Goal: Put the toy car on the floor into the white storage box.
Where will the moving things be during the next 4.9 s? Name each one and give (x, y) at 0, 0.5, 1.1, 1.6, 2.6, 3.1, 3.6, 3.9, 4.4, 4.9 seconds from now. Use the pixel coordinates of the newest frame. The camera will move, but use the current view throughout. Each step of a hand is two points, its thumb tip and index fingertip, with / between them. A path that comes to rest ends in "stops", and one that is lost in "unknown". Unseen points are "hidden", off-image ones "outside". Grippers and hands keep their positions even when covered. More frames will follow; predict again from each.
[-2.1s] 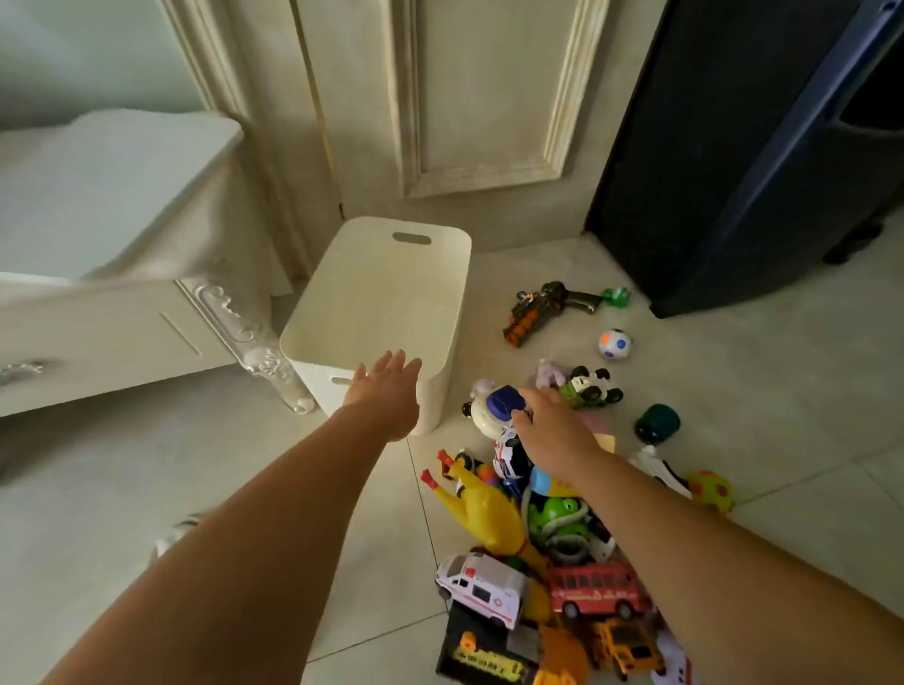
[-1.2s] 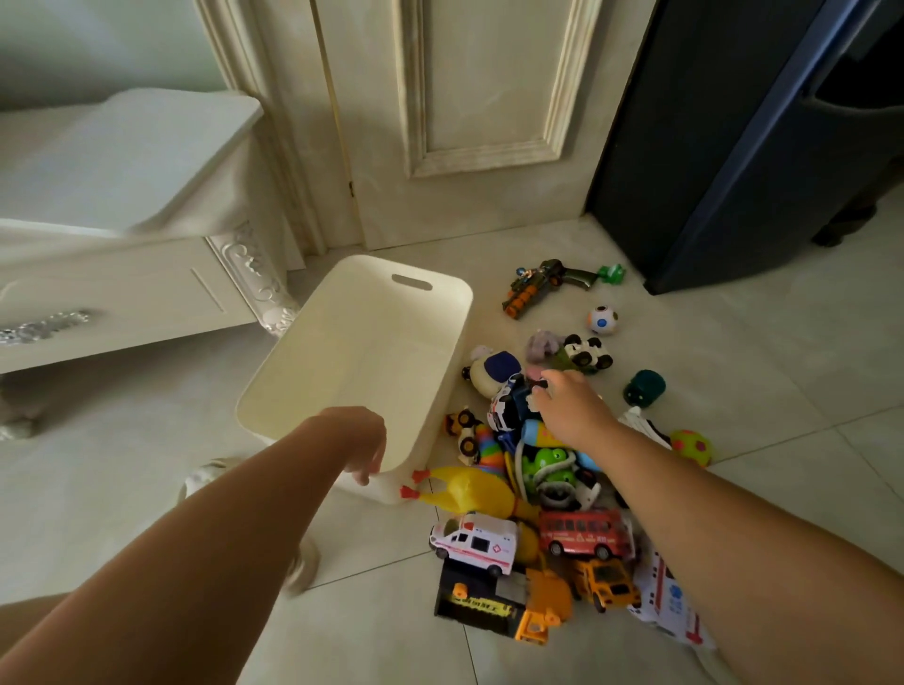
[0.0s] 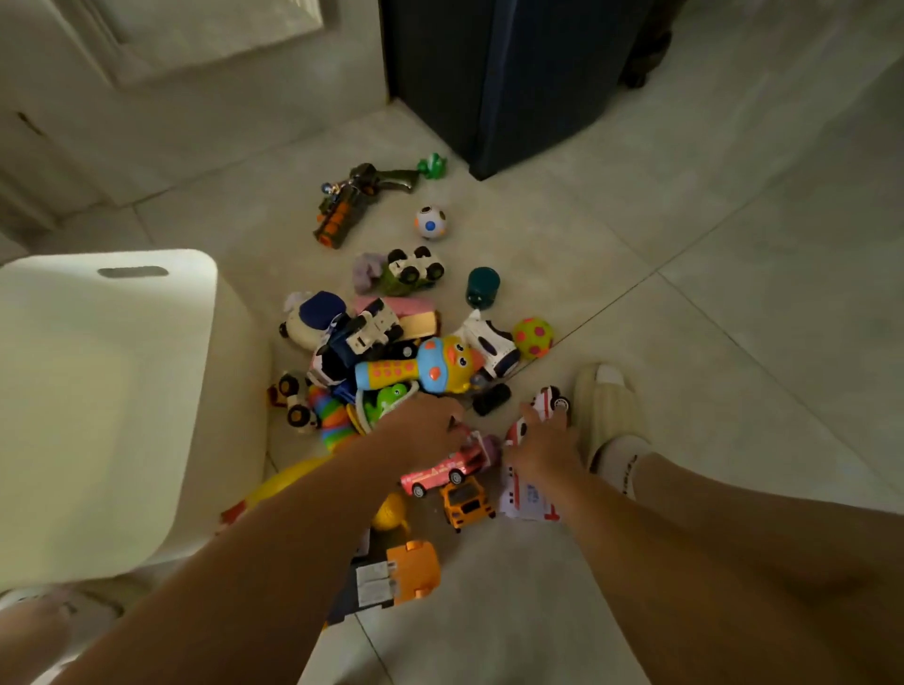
large toy ambulance with colored buttons: (534, 459) (530, 421) (244, 332) (125, 374) (191, 347) stops
orange and black toy dump truck: (384, 580) (384, 580) (384, 580) (384, 580) (384, 580) (384, 580) (371, 578) (373, 583) (319, 502) (231, 408)
orange toy school bus: (466, 503) (466, 503) (466, 503) (466, 503) (466, 503) (466, 503) (466, 503) (466, 503) (466, 503) (455, 563)
left hand: (465, 429)/(458, 420) (445, 401)/(447, 384) (163, 299)/(233, 319) (60, 346)/(110, 358) (134, 309)/(147, 312) (327, 482)/(337, 482) (323, 546)/(325, 526) (335, 619)/(336, 546) (276, 507)/(274, 493) (180, 434)/(191, 428)
right hand: (507, 443)/(525, 399) (492, 423)/(525, 369) (153, 361)/(203, 250) (130, 334)/(119, 332) (218, 310)/(190, 296) (352, 523)/(352, 516) (395, 604)/(377, 551) (386, 610)/(368, 552) (290, 434)/(292, 435) (428, 581)/(439, 554)

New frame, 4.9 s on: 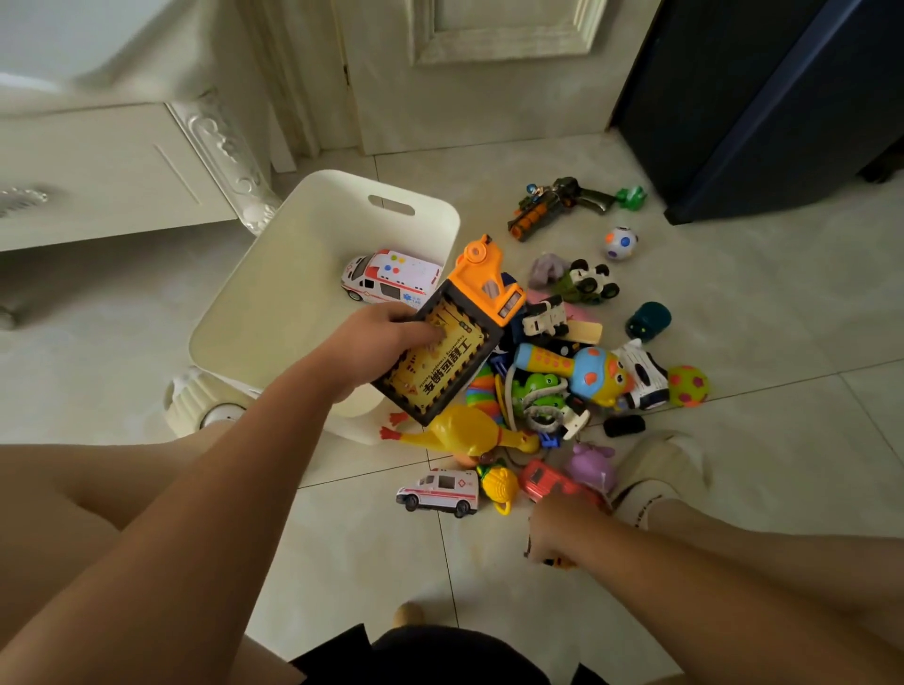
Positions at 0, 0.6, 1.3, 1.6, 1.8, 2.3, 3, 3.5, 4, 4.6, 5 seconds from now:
orange and black toy dump truck: (452, 333) (362, 279) (400, 347) (400, 355) (371, 336) (387, 354) (394, 357) (388, 355) stops
orange toy school bus: (554, 551) (480, 274) (398, 169) (398, 190) (395, 189) (408, 197) (397, 213) (378, 223) (323, 288) (366, 314) (366, 316)
left hand: (439, 333)/(442, 333) (339, 244)/(349, 283) (412, 345)/(385, 347) (408, 344)/(390, 352) (381, 338)/(360, 332) (390, 367)/(351, 352) (404, 346)/(393, 341) (383, 321)/(383, 336) (310, 267)/(320, 297) (361, 294)/(338, 301) (354, 301)/(322, 304)
right hand: (539, 549)/(548, 534) (514, 286)/(524, 276) (446, 230)/(458, 204) (439, 236)/(452, 218) (437, 231)/(449, 213) (442, 237)/(455, 217) (419, 242)/(432, 221) (391, 247)/(401, 223) (364, 288)/(332, 291) (435, 240)/(419, 233) (476, 247)/(456, 228)

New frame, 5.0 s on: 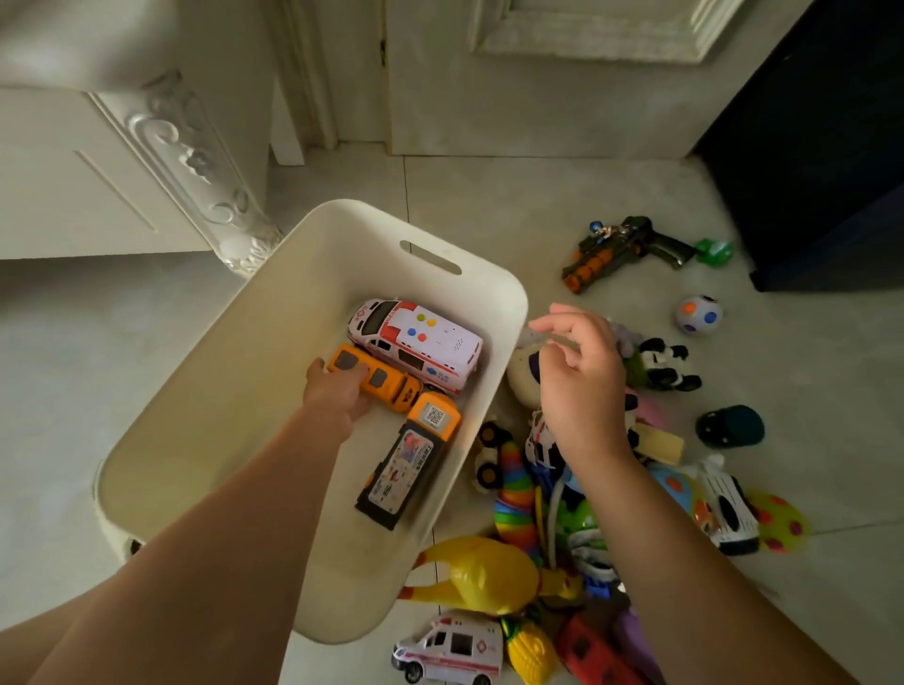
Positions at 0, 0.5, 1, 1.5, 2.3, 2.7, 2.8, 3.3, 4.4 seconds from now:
small white toy ambulance: (449, 650) (449, 650) (484, 660) (475, 656) (308, 442) (282, 435) (289, 443) (312, 474) (345, 534)
red toy double-decker bus: (596, 654) (596, 654) (569, 642) (613, 643) (541, 363) (369, 369) (353, 394) (339, 398) (351, 409)
left hand: (363, 369)/(319, 361) (553, 444)/(576, 430) (482, 682)/(477, 630) outside/(476, 614) (338, 414)/(339, 418) (292, 414)/(265, 414) unknown
right hand: (553, 351)/(531, 326) (574, 552)/(554, 545) outside/(569, 601) (620, 646)/(614, 586) (552, 366)/(501, 331) (342, 373)/(371, 325) (324, 392)/(349, 350) (350, 415)/(353, 369) (427, 346)/(413, 329)

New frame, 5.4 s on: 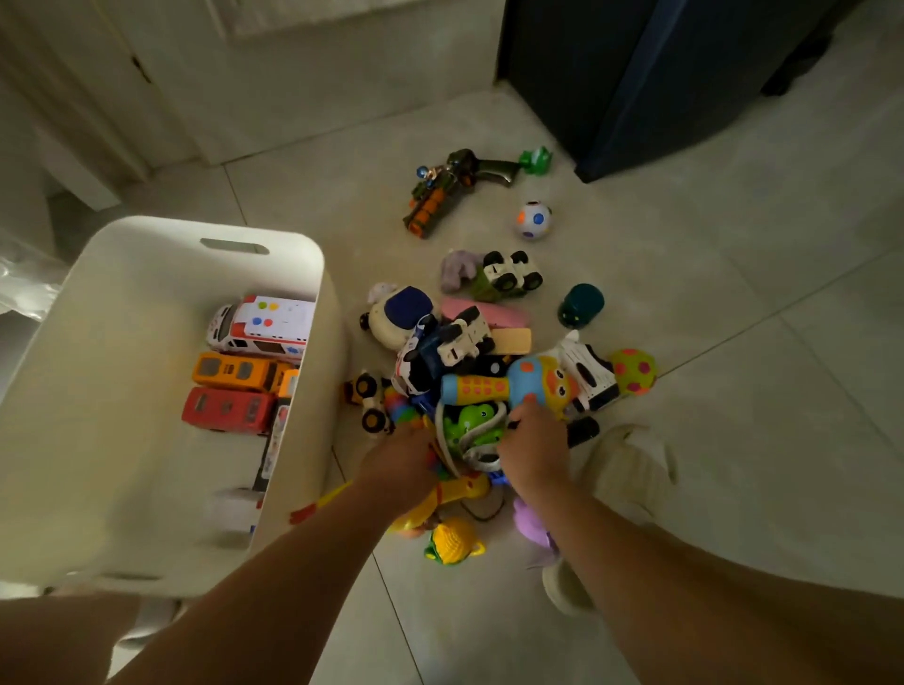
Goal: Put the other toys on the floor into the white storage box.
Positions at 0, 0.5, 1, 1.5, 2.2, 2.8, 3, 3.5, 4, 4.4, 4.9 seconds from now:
red and white toy tractor: hidden (513, 438) (474, 402) (381, 400) (376, 399) (322, 396) (266, 390) outside (88, 480) (82, 490) (195, 446)
yellow and blue duck toy hammer: (520, 386) (520, 386) (520, 386) (520, 386) (523, 382) (482, 380) (506, 360) (211, 296) (224, 393) (175, 409) (169, 455)
left hand: (435, 460)/(440, 439) (437, 439)/(445, 423) (454, 386)/(459, 410) (382, 365)/(398, 375) (371, 361)/(391, 377) (315, 358)/(341, 369) (254, 354)/(298, 355) outside (111, 431)/(119, 456) (112, 446)/(113, 462) (146, 445)/(163, 406)
right hand: (513, 428)/(516, 411) (511, 448)/(514, 418) (482, 382)/(484, 372) (476, 418)/(494, 415) (481, 409)/(492, 369) (465, 400)/(484, 369) (469, 334)/(503, 315) (94, 241)/(163, 231) (164, 351)/(232, 337) (142, 396)/(173, 395) (174, 441)/(182, 433)

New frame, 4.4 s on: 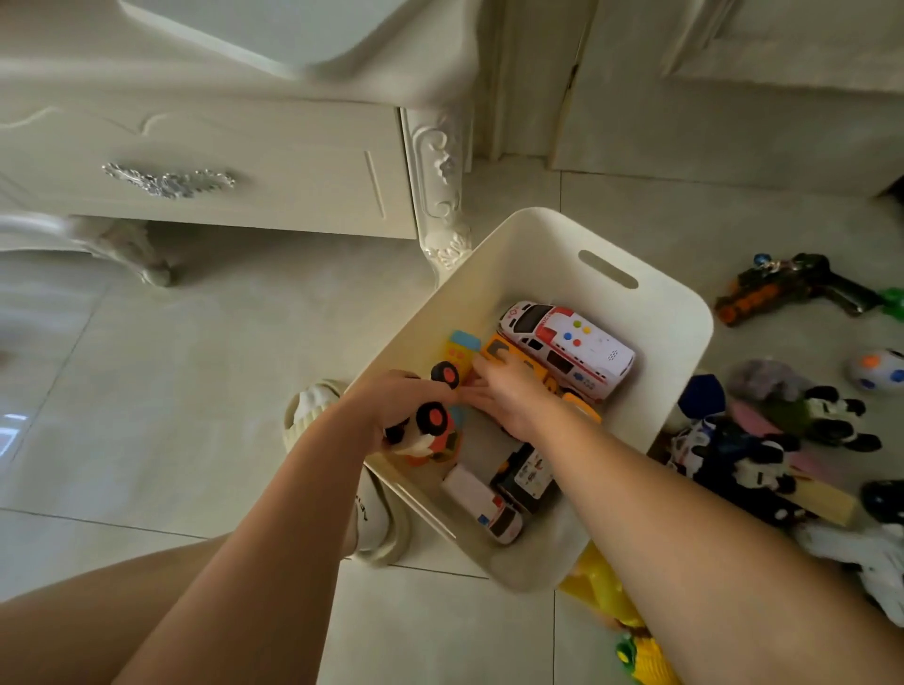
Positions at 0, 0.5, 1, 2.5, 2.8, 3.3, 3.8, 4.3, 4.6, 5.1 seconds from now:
red and white toy tractor: (425, 421) (500, 429) (476, 426) (499, 450) stops
yellow and blue duck toy hammer: (455, 370) (443, 409) (442, 403) (418, 411) stops
white toy bubble gun: (862, 558) (862, 558) (862, 558) (862, 558) (862, 558) (855, 558) outside (781, 422) (704, 327) (640, 324)
blue toy truck with white underside: (756, 463) (756, 463) (756, 463) (756, 463) (756, 463) (756, 463) (756, 463) (757, 460) (758, 457) (751, 421)
left hand: (461, 398)/(440, 405) (455, 401)/(471, 372) (444, 414)/(438, 388) (708, 533)/(705, 508) (693, 528)/(687, 521) (777, 531)/(785, 538) (822, 513)/(813, 488) (770, 453)/(755, 436) (692, 373)/(685, 365) (627, 365)/(619, 357)
right hand: (467, 357)/(472, 362) (483, 413)/(485, 406) (496, 437)/(489, 398) (818, 594)/(790, 564) (842, 598)/(822, 604) (854, 589)/outside outside (865, 454)/(831, 421) (749, 442)/(779, 443) (712, 423)/(775, 425)

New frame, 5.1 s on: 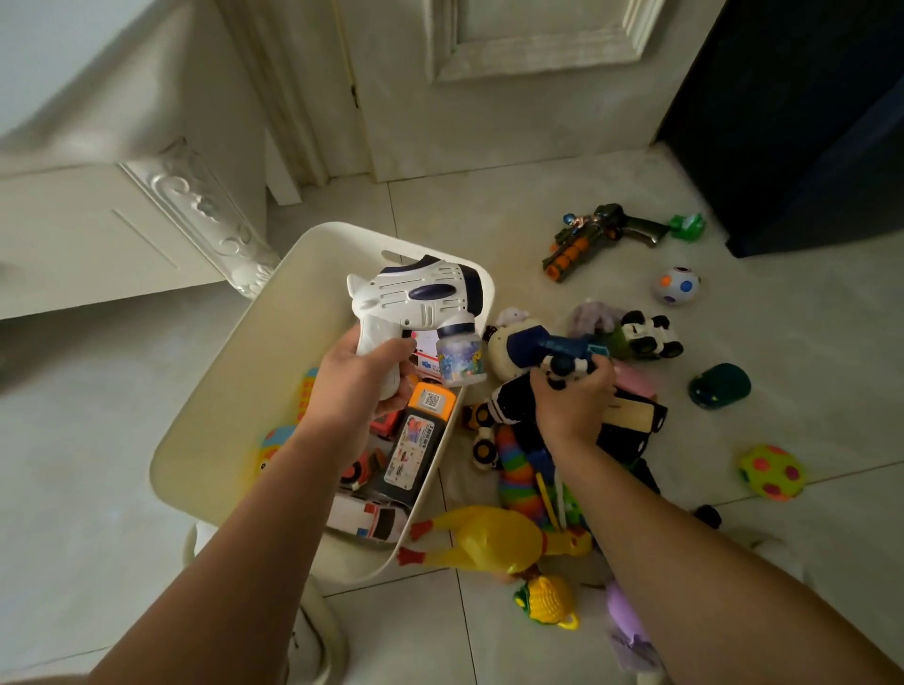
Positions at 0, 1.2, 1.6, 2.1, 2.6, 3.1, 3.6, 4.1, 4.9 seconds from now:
white toy bubble gun: (417, 304) (354, 334) (324, 322) (339, 308) (346, 329) stops
white toy police car: (508, 403) (506, 379) (509, 382) (509, 397) (519, 363) (569, 345) (521, 383) (530, 330) (532, 352)
blue toy truck with white underside: (571, 359) (565, 307) (565, 307) (565, 307) (565, 307) (565, 307) (562, 303) (576, 335) (594, 376)
left hand: (407, 343)/(400, 338) (357, 359)/(354, 365) (342, 329)/(340, 339) (341, 340)/(328, 336) (319, 379)/(288, 355) (613, 325)/(557, 331) (546, 351)/(528, 365) (542, 304)/(553, 314) (541, 321)/(569, 326)
right hand: (532, 371)/(585, 357) (517, 392)/(515, 354) (507, 398)/(513, 360) (501, 407)/(515, 374) (505, 375)/(518, 360) (581, 328)/(556, 342) (558, 325)/(571, 298) (604, 334)/(596, 327) (617, 332)/(647, 292)

